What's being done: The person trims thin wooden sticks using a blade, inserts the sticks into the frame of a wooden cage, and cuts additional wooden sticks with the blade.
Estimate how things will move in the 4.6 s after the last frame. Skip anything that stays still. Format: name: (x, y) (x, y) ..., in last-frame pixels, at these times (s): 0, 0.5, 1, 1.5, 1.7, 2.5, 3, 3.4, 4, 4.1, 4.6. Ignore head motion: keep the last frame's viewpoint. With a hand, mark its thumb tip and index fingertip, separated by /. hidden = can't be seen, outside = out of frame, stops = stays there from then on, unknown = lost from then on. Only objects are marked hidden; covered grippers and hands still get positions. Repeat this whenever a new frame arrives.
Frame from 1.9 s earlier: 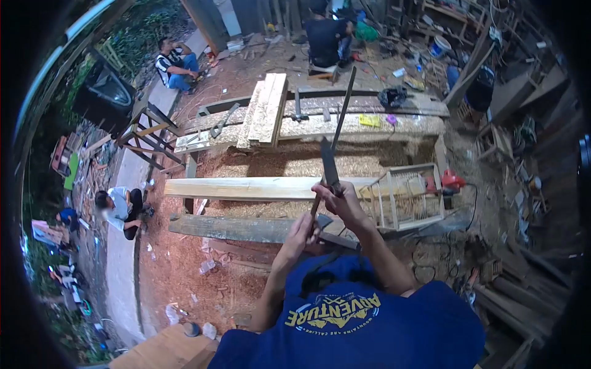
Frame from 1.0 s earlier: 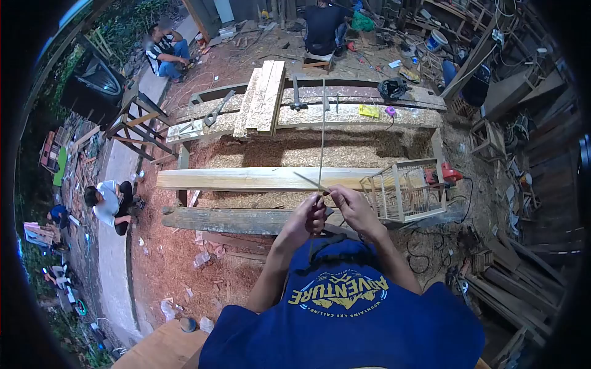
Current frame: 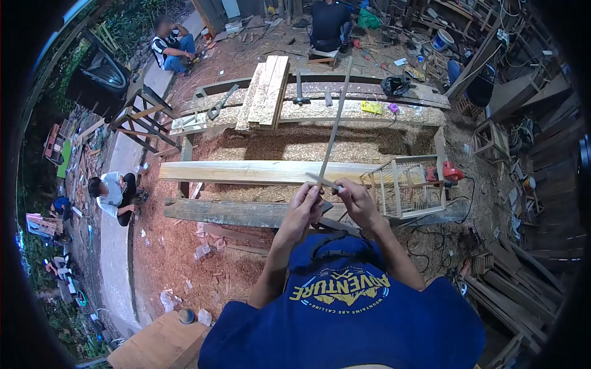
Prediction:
knife with dark handle: (326, 183) (314, 194) (317, 192) (319, 197) (314, 199) (305, 198) (307, 194) (313, 194) (311, 194) (305, 197) (302, 199)
thin wooden stick: (333, 134) (340, 136) (348, 136) (350, 142) (338, 140) (321, 146) (316, 148) (319, 151) (308, 147) (322, 148) (327, 146)
left hand: (316, 188)/(321, 195) (314, 194)/(318, 203) (316, 193)/(321, 204) (317, 196)/(321, 207) (314, 199)/(321, 209) (302, 199)/(304, 213) (300, 197)/(301, 207) (303, 197)/(303, 208) (298, 191)/(301, 200) (303, 197)/(307, 204) (302, 199)/(306, 212)
right hand: (338, 189)/(334, 190) (328, 199)/(327, 194) (331, 196)/(329, 193) (330, 201)/(327, 196) (326, 201)/(327, 195) (318, 198)/(322, 192) (319, 196)/(324, 191) (323, 197)/(329, 192) (324, 204)/(326, 208) (318, 205)/(323, 207) (317, 204)/(317, 197)

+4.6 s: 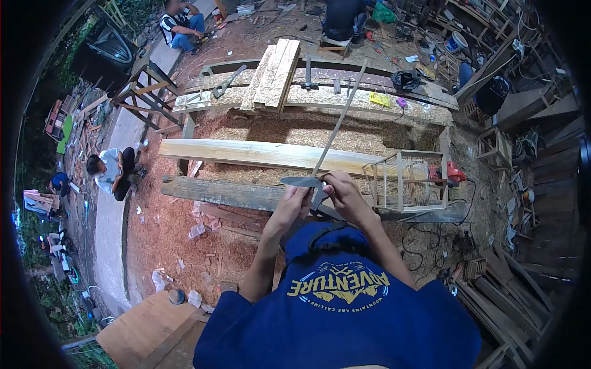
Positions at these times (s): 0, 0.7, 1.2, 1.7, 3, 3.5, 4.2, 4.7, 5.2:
knife with dark handle: (306, 182) (312, 187) (378, 173) (324, 167) (310, 179) (305, 180) (310, 177) (328, 159) (351, 167)
thin wooden stick: (336, 129) (332, 143) (295, 151) (303, 131) (316, 138) (311, 140) (312, 146) (289, 137) (315, 147)
left hand: (306, 182)/(309, 196) (313, 188)/(314, 203) (281, 190)/(283, 207) (298, 165)/(306, 174) (301, 189)/(303, 200) (293, 189)/(294, 200) (297, 183)/(301, 189) (285, 163)/(293, 168) (312, 172)/(314, 170)
right hand: (322, 188)/(321, 181) (325, 192)/(328, 184) (378, 181)/(375, 180) (336, 176)/(339, 173) (318, 186)/(326, 177) (316, 187)/(325, 178) (321, 183)/(329, 174) (338, 169)/(345, 169) (339, 173)/(342, 177)

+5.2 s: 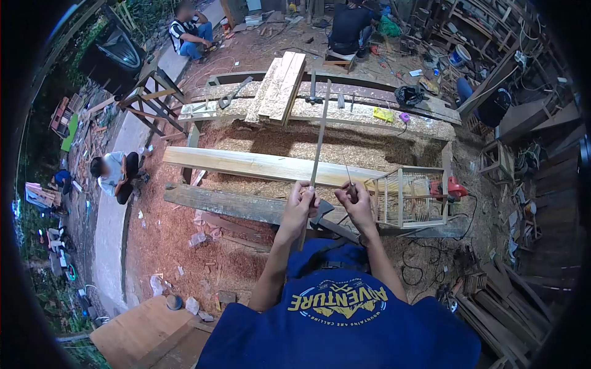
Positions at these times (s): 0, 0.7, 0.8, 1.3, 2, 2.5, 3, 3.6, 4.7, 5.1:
knife with dark handle: (351, 183) (343, 171) (340, 170) (336, 176) (333, 182) (329, 183) (361, 114) (330, 152) (275, 181) (227, 163)
thin wooden stick: (316, 163) (330, 177) (331, 179) (322, 166) (308, 161) (330, 166) (311, 186) (304, 169) (265, 193) (252, 187)
thin wooden stick: hidden hidden hidden hidden hidden hidden (324, 177) (320, 163) (271, 191) (224, 171)
left hand: (312, 187)/(314, 186) (319, 199)/(324, 204) (323, 198)/(327, 204) (316, 189)/(317, 195) (302, 185)/(307, 194) (319, 196)/(320, 206) (297, 220)/(295, 230) (306, 198)/(308, 203) (262, 198)/(262, 197) (222, 176)/(231, 175)
right hand: (339, 189)/(342, 192) (329, 192)/(330, 196) (328, 193)/(328, 198) (347, 188)/(347, 189) (340, 192)/(349, 186) (337, 190)/(346, 181) (367, 129)/(376, 126) (317, 171)/(316, 176) (270, 193)/(272, 198) (222, 178)/(224, 179)

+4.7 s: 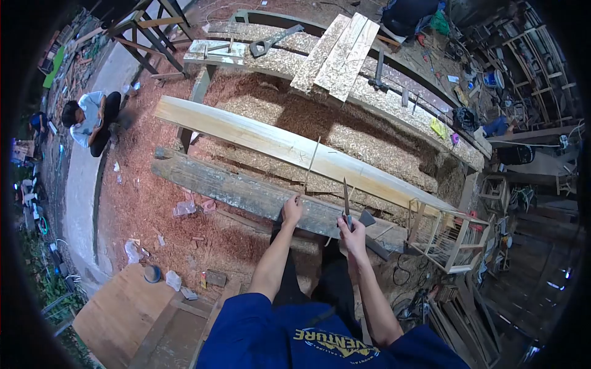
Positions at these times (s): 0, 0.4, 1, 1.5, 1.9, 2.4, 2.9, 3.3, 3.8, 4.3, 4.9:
knife with dark handle: (346, 203) (328, 203) (378, 264) (272, 310) (367, 262) (297, 289) (389, 254) (393, 263) (342, 267) (326, 266) (376, 257)
thin wooden stick: (304, 192) (298, 217) stops
thin wooden stick: (340, 216) (320, 217) (335, 237) (328, 287) (297, 278) (321, 269) (333, 271) (346, 283) (321, 271) (271, 251) (249, 249)
left hand: (300, 200)/(299, 197) (294, 205)/(304, 200) (304, 275)/(313, 274) (283, 310)/(290, 304) (264, 300)/(271, 304) (273, 297)/(278, 297) (296, 295)/(302, 293) (294, 303)/(301, 299) (287, 292)/(291, 288) (258, 276)/(264, 271) (245, 266)/(256, 258)
right hand: (339, 219)/(339, 224) (316, 230)/(313, 226) (356, 297)/(340, 281) (292, 324)/(311, 310) (373, 284)/(375, 275) (315, 305)/(328, 296) (354, 280)/(351, 272) (350, 288)/(343, 280) (310, 293)/(306, 282) (299, 290)/(298, 287) (332, 282)/(351, 268)

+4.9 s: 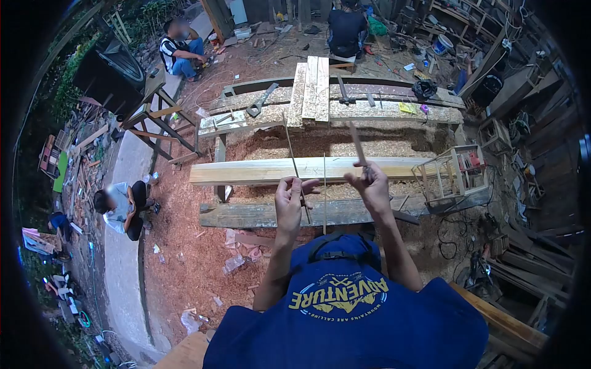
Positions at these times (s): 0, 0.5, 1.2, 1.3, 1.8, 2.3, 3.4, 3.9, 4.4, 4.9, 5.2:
knife with dark handle: (359, 150) (323, 172) (339, 163) (343, 158) (337, 165) (336, 169) (338, 162) (328, 160) (359, 152) (362, 166) (375, 174)
thin wooden stick: (296, 169) (303, 164) (326, 170) (320, 156) (316, 153) (313, 146) (328, 160) (328, 159) (330, 157) (361, 153) (389, 146)
left hand: (297, 177)/(302, 179) (305, 174)/(309, 175) (319, 197)/(321, 188) (311, 195)/(311, 186) (313, 181)/(319, 181) (308, 179)/(316, 182) (315, 192)/(320, 201) (313, 195)/(316, 202) (316, 190)/(322, 195) (339, 187)/(345, 187) (375, 182)/(377, 187)
right hand: (346, 175)/(353, 167) (316, 197)/(317, 197) (329, 186)/(329, 191) (332, 184)/(333, 189) (329, 191)/(332, 194) (344, 180)/(343, 179) (345, 171)/(354, 167) (342, 160)/(351, 159) (363, 164)/(367, 170) (371, 179)/(373, 181) (385, 185)/(392, 178)

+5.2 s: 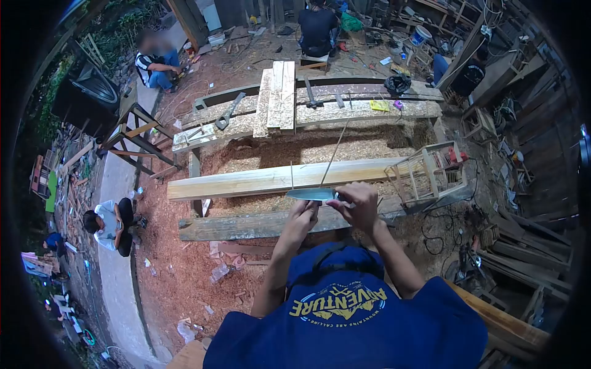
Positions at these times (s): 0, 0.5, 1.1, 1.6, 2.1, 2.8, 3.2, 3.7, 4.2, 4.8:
knife with dark handle: (316, 195) (390, 148) (424, 121) (399, 168) (417, 187) (451, 230) (466, 196) (459, 194) (463, 191) (488, 140)
thin wooden stick: (331, 163) (378, 159) (402, 156) (407, 173) (402, 197) (440, 228) (451, 208) (463, 175) (462, 162) (488, 153)
wooden cage frame: (428, 173) (428, 173) (428, 173) (428, 173) (428, 173) (428, 173) (428, 173) (423, 174) (422, 174) (444, 177)
left hand: (316, 203)/(319, 207) (367, 191)/(370, 198) (392, 187)/(393, 194) (385, 197)/(383, 195) (377, 193)/(377, 195) (434, 206)/(432, 200) (441, 200)/(441, 199) (440, 196)/(431, 190) (437, 196)/(430, 196) (463, 156)/(458, 153)
right hand: (327, 206)/(336, 196) (398, 157)/(402, 159) (428, 133)/(427, 140) (415, 173)/(411, 164) (421, 199)/(420, 194) (445, 242)/(443, 245) (460, 203)/(458, 205) (462, 186)/(461, 187) (466, 178)/(465, 179) (491, 153)/(487, 153)

